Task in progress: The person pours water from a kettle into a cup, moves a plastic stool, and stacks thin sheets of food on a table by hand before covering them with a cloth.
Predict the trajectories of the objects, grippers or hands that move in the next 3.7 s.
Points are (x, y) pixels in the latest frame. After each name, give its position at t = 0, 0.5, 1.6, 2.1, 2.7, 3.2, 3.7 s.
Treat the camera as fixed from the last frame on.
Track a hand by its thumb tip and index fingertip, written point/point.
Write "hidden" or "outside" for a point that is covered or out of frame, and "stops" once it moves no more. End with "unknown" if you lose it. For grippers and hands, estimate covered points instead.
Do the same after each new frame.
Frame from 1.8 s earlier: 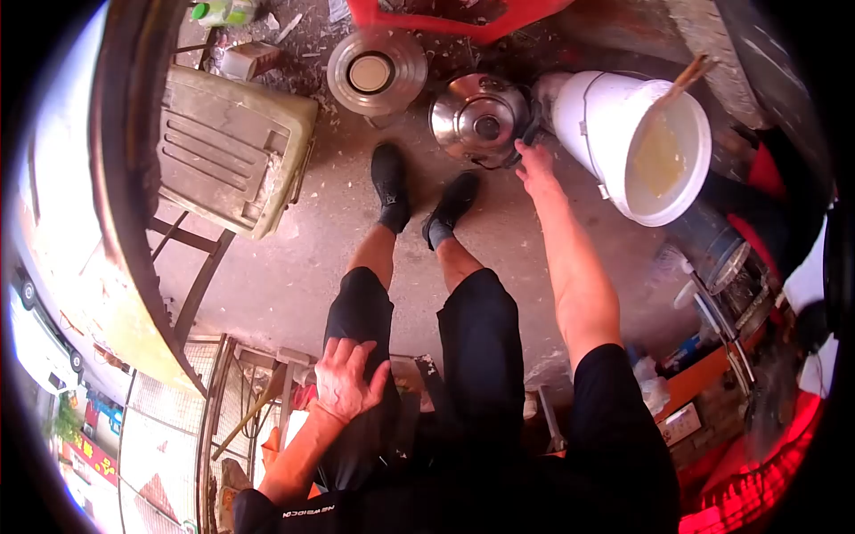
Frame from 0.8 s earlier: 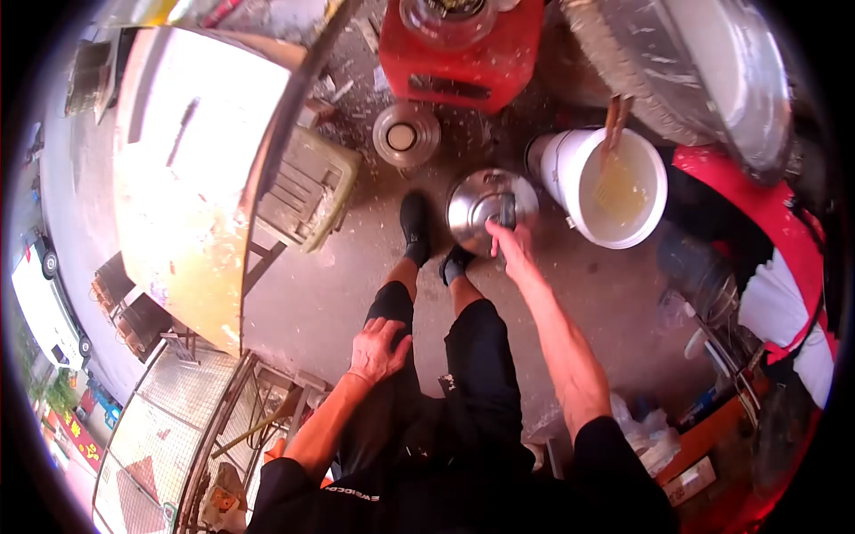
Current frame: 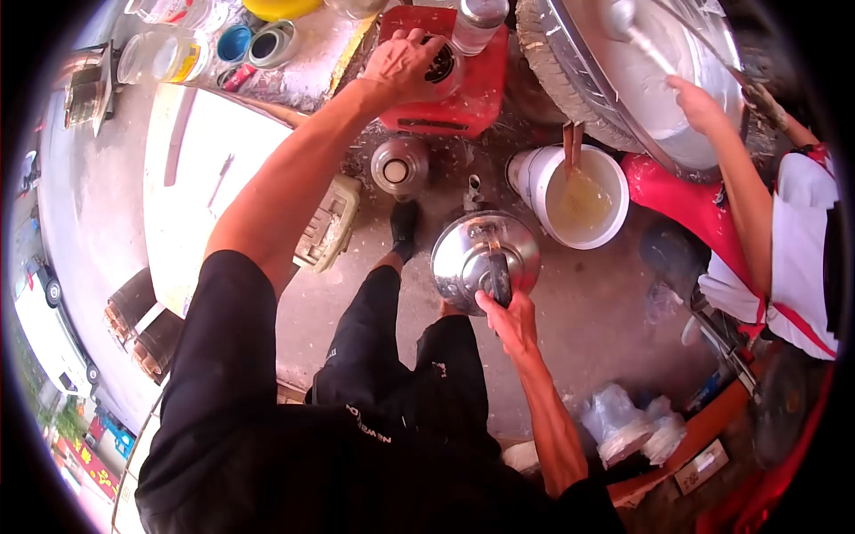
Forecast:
stainless steel kettle with black handle: (485, 262) (479, 249) (438, 193) (440, 200) (444, 211) (444, 215) (449, 218)
round black jar lid with gold print: (436, 61) (368, 187) (377, 311) (375, 310) hidden hidden hidden
left hand: (453, 77)/(442, 41) (370, 213)/(333, 160) (376, 326)/(352, 293) (373, 328)/(350, 293) unknown
right hand: (481, 295)/(486, 293) (527, 261)/(509, 283) (490, 125)/(487, 175) (497, 121)/(494, 176) (505, 130)/(502, 187) (509, 129)/(505, 185) (517, 128)/(513, 188)

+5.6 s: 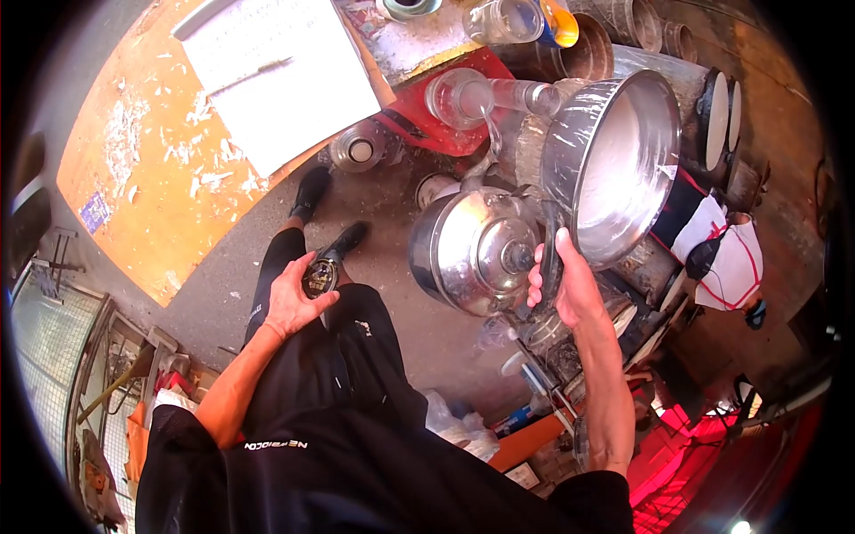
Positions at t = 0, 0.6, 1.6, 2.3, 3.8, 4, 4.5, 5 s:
stainless steel kettle with black handle: (481, 251) (482, 235) (458, 316) (490, 311) (512, 207) (512, 209) (513, 211) (524, 213)
round black jar lid with gold print: (319, 278) (335, 251) (481, 103) stops
small silver bottle cap: (544, 99) (544, 99) (544, 99) (563, 96) (317, 265) (318, 264) (316, 264) (331, 259)
left hand: (331, 296)/(312, 253) (353, 269)/(335, 220) (485, 129)/(510, 95) (572, 131)/(567, 99) (334, 274)/(316, 255) (334, 274)/(317, 255) (330, 274)/(315, 256) (348, 272)/(332, 239)
right hand: (566, 228)/(540, 255) (544, 271)/(519, 281) (462, 351)/(453, 349) (494, 344)/(483, 345) (607, 198)/(579, 213) (608, 199)/(579, 216) (610, 204)/(582, 219) (606, 241)/(574, 248)

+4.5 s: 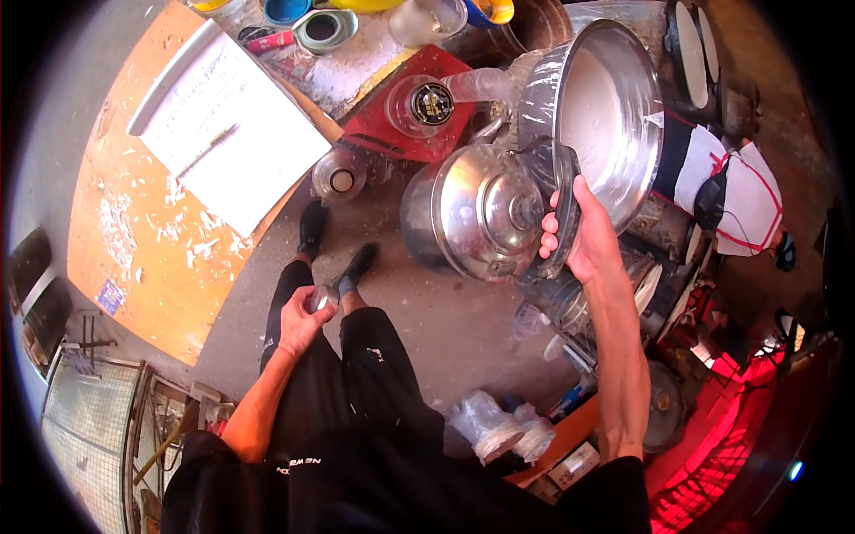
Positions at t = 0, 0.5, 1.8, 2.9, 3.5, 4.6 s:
stainless steel kettle with black handle: (481, 211) (491, 210) (447, 382) (433, 464) (506, 465) (582, 435)
small silver bottle cap: (319, 300) (327, 294) (489, 61) hidden hidden hidden
left hand: (332, 308)/(316, 292) (344, 304)/(325, 276) (490, 121)/(513, 92) (462, 337)/(460, 330) (542, 422)/(542, 419) (586, 437)/(582, 435)
right hand: (582, 177)/(556, 201) (586, 218)/(554, 233) (467, 412)/(454, 416) (434, 479)/(431, 480) (506, 469)/(503, 469) (582, 436)/(582, 432)

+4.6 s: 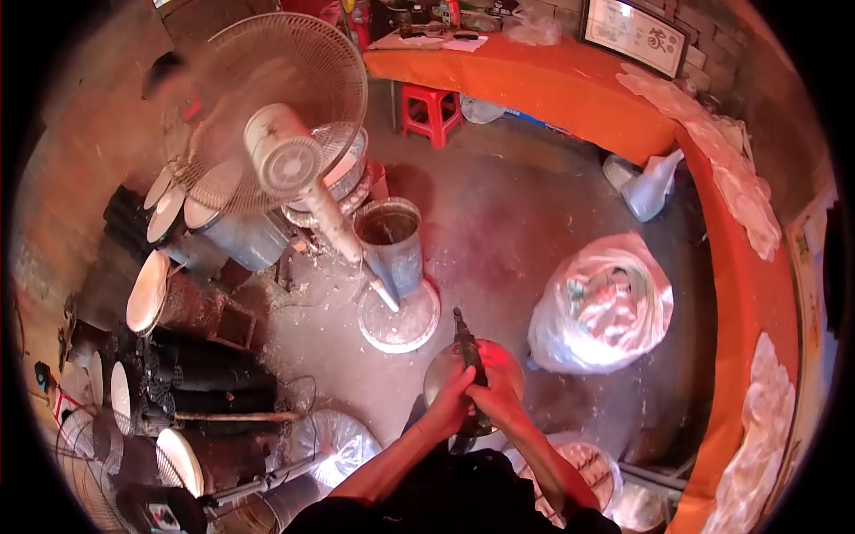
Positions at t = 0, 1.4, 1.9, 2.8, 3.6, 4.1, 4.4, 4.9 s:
stainless steel kettle with black handle: (472, 380) (468, 60) (445, 54) (442, 53) (464, 52) (499, 44) (506, 33) (512, 18)
clear cup of yellow tea: (454, 19) (454, 19) (454, 19) (451, 20) (509, 43) stops
left hand: (473, 370)/(484, 359) (471, 58)/(470, 59) (444, 54)/(443, 55) (441, 51)/(442, 53) (464, 51)/(464, 52) (495, 38)/(496, 41) (499, 25)/(501, 30) (502, 6)/(503, 13)
right hand: (469, 388)/(466, 368) (470, 65)/(467, 58) (466, 20)/(468, 20) (448, 16)/(451, 12) (507, 42)/(510, 37) (524, 47)/(526, 41) (537, 59)/(536, 57) (535, 49)/(536, 51)

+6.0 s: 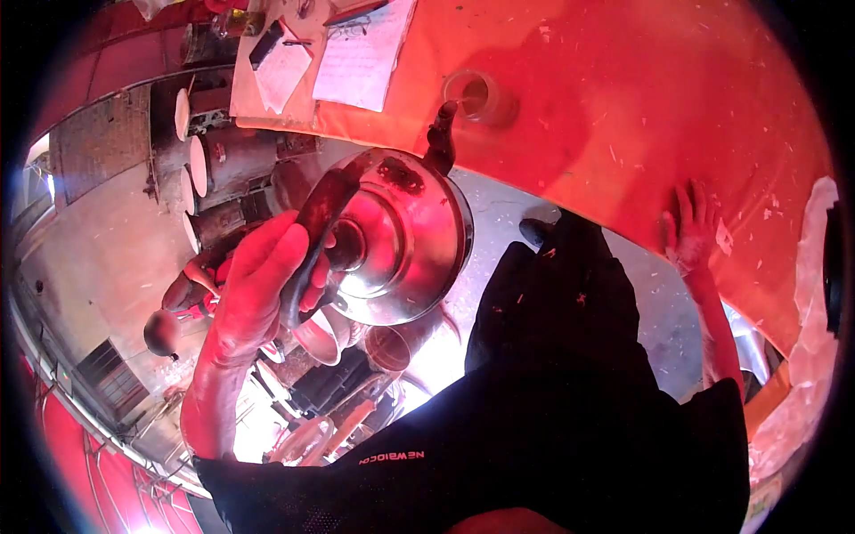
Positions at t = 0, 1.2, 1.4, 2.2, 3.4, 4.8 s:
stainless steel kettle with black handle: (387, 236) (378, 248) (377, 248) (372, 248) (372, 240) (326, 302)
clear cup of yellow tea: (477, 97) (477, 97) (477, 97) (477, 97) (477, 97) (437, 63)
left hand: (295, 225)/(326, 235) (285, 237)/(318, 250) (283, 237)/(316, 249) (285, 235)/(315, 250) (297, 225)/(327, 242) (305, 313)/(318, 318)
right hand: (670, 210)/(681, 184) (669, 211)/(680, 184) (667, 211)/(679, 183) (667, 210)/(680, 183) (667, 211)/(680, 183) (412, 77)/(400, 23)

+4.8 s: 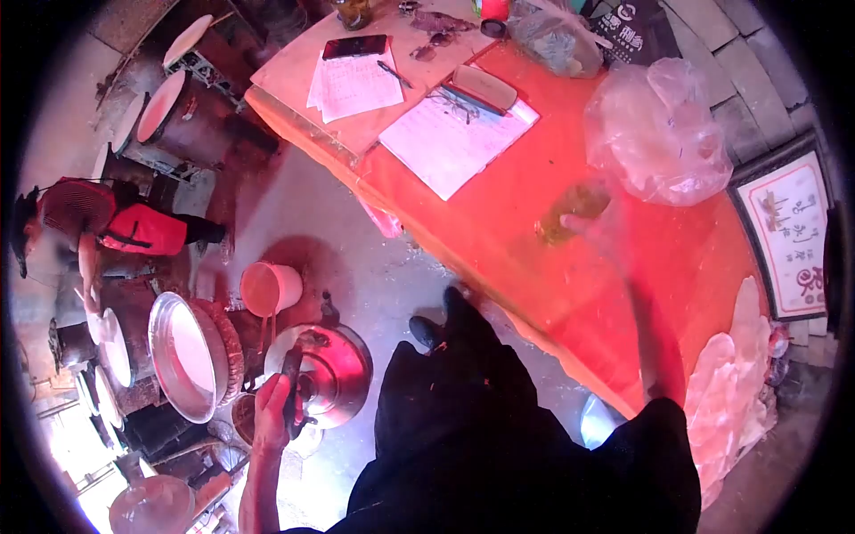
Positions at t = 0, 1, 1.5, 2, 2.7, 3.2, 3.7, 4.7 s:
stainless steel kettle with black handle: (319, 374) (284, 222) (253, 137) (247, 32) (270, 1) outside stops
clear cup of yellow tea: (573, 214) (474, 21) stops
left hand: (283, 377)/(297, 389) (221, 232)/(238, 251) (182, 126)/(195, 149) (199, 8)/(208, 23) outside outside stops
right hand: (568, 216)/(588, 177) (465, 15)/outside (506, 28)/(519, 24) (208, 56)/(222, 35) (210, 4)/(215, 13) outside stops

